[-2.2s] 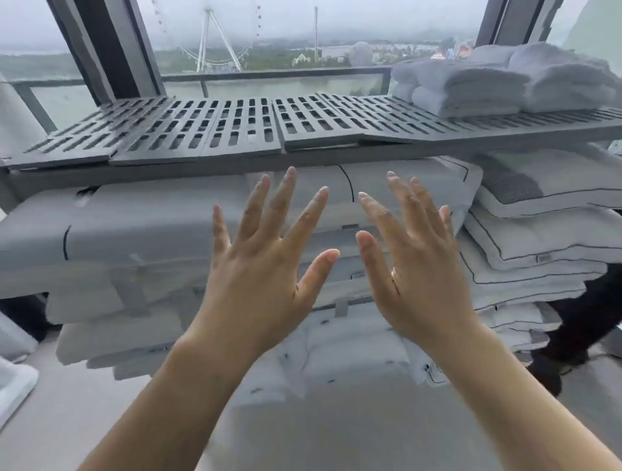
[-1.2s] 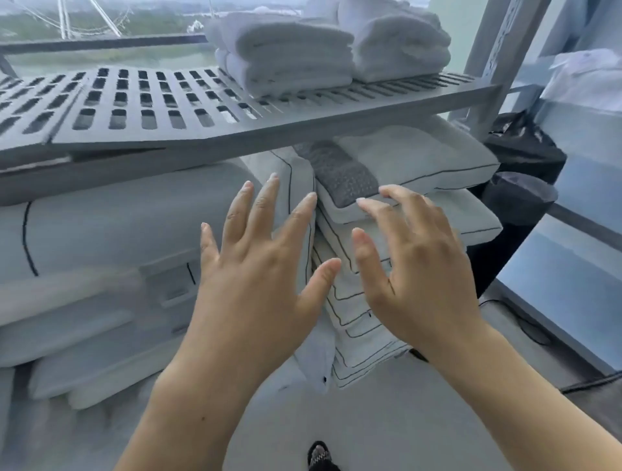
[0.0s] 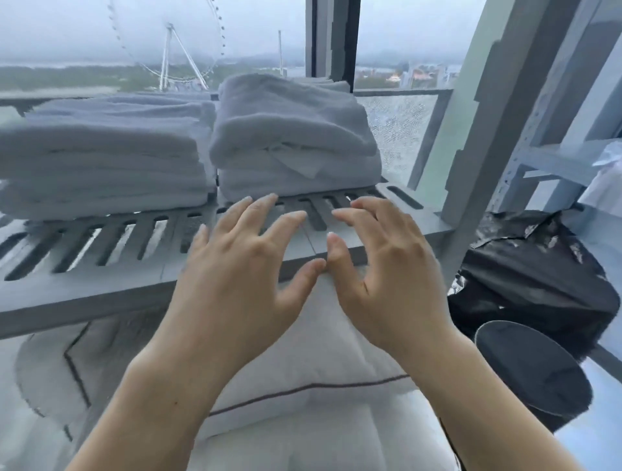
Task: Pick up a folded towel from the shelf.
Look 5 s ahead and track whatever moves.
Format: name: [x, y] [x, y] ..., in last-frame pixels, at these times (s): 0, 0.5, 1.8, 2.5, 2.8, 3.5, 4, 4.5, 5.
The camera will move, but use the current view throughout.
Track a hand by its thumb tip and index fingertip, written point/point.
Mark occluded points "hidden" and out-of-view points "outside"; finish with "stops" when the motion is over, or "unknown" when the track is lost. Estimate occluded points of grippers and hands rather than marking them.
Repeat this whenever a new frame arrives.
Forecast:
white towel: [292, 121] [292, 121] [293, 108] [293, 110] [291, 103] [291, 111] [291, 114] [292, 114] [285, 115]
left hand: [327, 259]/[305, 206] [320, 203]/[294, 174] [296, 156]/[302, 117] [275, 134]/[291, 110] [259, 111]/[287, 92] [243, 134]/[282, 99] [270, 153]/[293, 101] [290, 153]/[291, 122] [262, 152]/[282, 102]
right hand: [335, 232]/[334, 210] [321, 185]/[316, 172] [304, 156]/[309, 111] [307, 138]/[300, 112] [293, 129]/[293, 107] [305, 145]/[300, 110] [311, 143]/[298, 109] [311, 168]/[305, 108] [315, 158]/[301, 110]

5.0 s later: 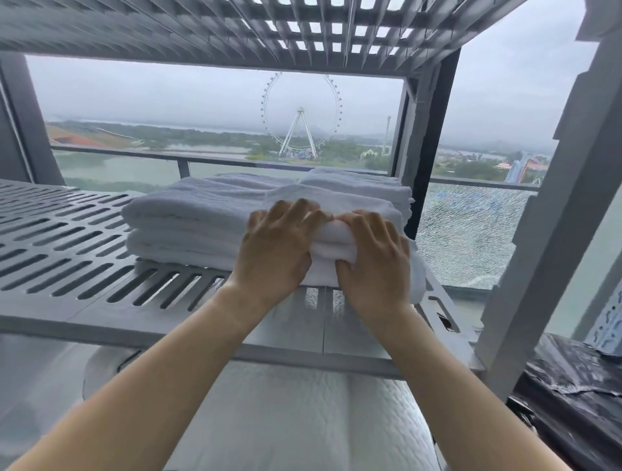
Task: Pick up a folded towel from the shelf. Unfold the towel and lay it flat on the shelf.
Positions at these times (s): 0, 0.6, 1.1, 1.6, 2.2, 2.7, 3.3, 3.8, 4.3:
white towel: [332, 218] [128, 210] outside outside outside outside outside outside outside
left hand: [300, 249]/[325, 213] [76, 254]/[107, 211] outside outside outside outside outside outside outside
right hand: [346, 261]/[341, 221] [150, 267]/[140, 214] outside outside outside outside outside outside outside

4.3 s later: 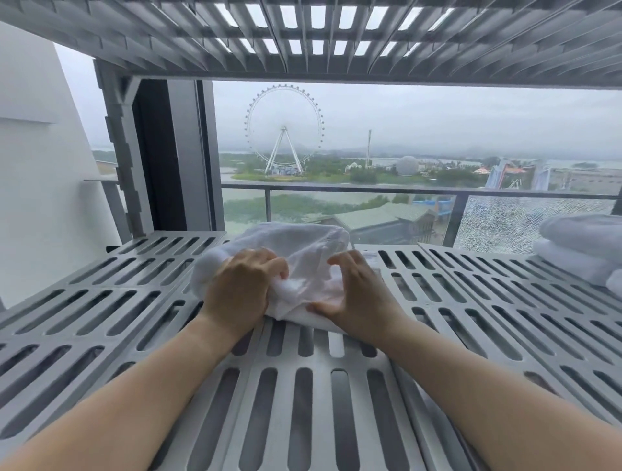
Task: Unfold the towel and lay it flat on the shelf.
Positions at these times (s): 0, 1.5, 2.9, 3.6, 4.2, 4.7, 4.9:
white towel: [294, 270] [304, 257] [309, 266] [289, 271] [278, 280] [294, 284] [296, 289]
left hand: [265, 279]/[281, 279] [291, 258]/[302, 253] [269, 252]/[290, 241] [251, 266]/[257, 258] [224, 266]/[238, 235] [290, 318]/[282, 280] [287, 319]/[283, 286]
right hand: [307, 302]/[327, 259] [363, 275]/[356, 270] [357, 287]/[327, 277] [292, 286]/[279, 248] [287, 298]/[283, 254] [341, 288]/[322, 259] [344, 294]/[331, 275]

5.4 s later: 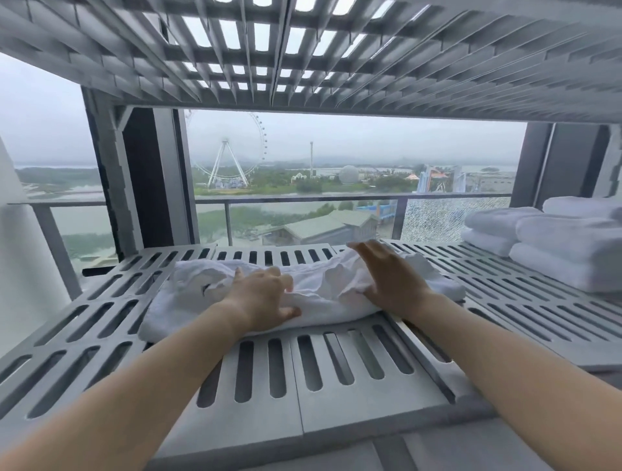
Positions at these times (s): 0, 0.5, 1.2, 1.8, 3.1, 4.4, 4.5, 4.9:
white towel: [306, 289] [309, 289] [335, 287] [325, 289] [309, 292] [312, 310] stops
left hand: [301, 307]/[294, 290] [368, 297]/[353, 232] [351, 242]/[342, 239] [378, 280]/[362, 265] [265, 296]/[274, 293] [292, 268]/[301, 250] [289, 271]/[305, 255] [295, 272]/[289, 263]
right hand: [357, 284]/[348, 242] [373, 267]/[365, 232] [387, 237]/[380, 237] [413, 248]/[398, 258] [365, 277]/[352, 274] [331, 258]/[316, 240] [340, 267]/[327, 255] [344, 258]/[326, 250]

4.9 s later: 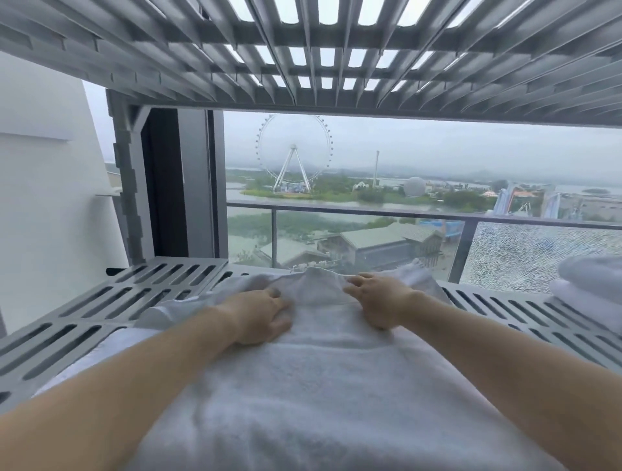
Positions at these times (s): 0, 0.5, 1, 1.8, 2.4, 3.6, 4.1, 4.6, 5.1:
white towel: [311, 369] [314, 383] [303, 405] [291, 384] [293, 377] [303, 386] [299, 378] [292, 384] [292, 382]
left hand: [292, 317]/[293, 301] [309, 351]/[310, 315] [265, 340]/[273, 314] [277, 307]/[278, 305] [287, 313]/[282, 312] [298, 317]/[282, 317] [295, 299]/[274, 297] [291, 314]/[274, 305] [284, 304]/[265, 297]
right hand: [366, 305]/[345, 288] [333, 323]/[337, 301] [329, 368]/[323, 328] [300, 306]/[299, 294] [322, 289]/[317, 288] [321, 313]/[313, 291] [321, 276]/[320, 278] [293, 322]/[300, 319] [311, 293]/[313, 296]

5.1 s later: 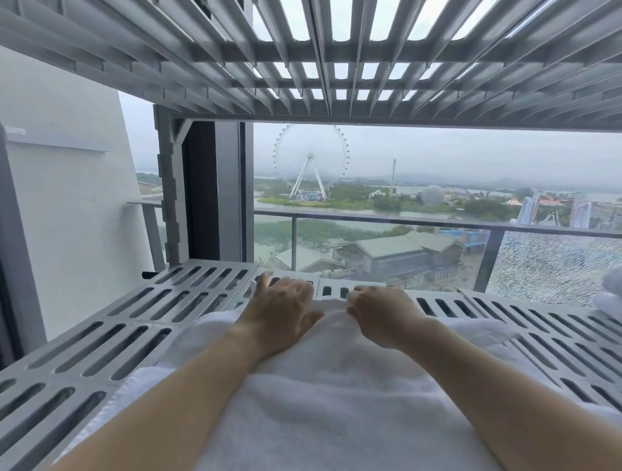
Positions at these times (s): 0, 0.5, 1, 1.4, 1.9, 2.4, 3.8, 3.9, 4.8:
white towel: [330, 388] [336, 388] [344, 400] [348, 408] [350, 405] [352, 406] [328, 423] [323, 428] [304, 423]
left hand: [322, 310]/[303, 303] [307, 301]/[296, 306] [308, 309]/[290, 307] [287, 326]/[275, 308] [277, 317]/[262, 303] [275, 314]/[272, 288] [257, 332]/[243, 326] [254, 333]/[243, 324] [239, 312]/[248, 308]
right hand: [348, 300]/[349, 303] [336, 302]/[334, 300] [327, 306]/[331, 308] [291, 311]/[293, 307] [308, 310]/[313, 310] [308, 306]/[310, 307] [257, 324]/[269, 310] [244, 319]/[252, 310] [256, 311]/[254, 313]

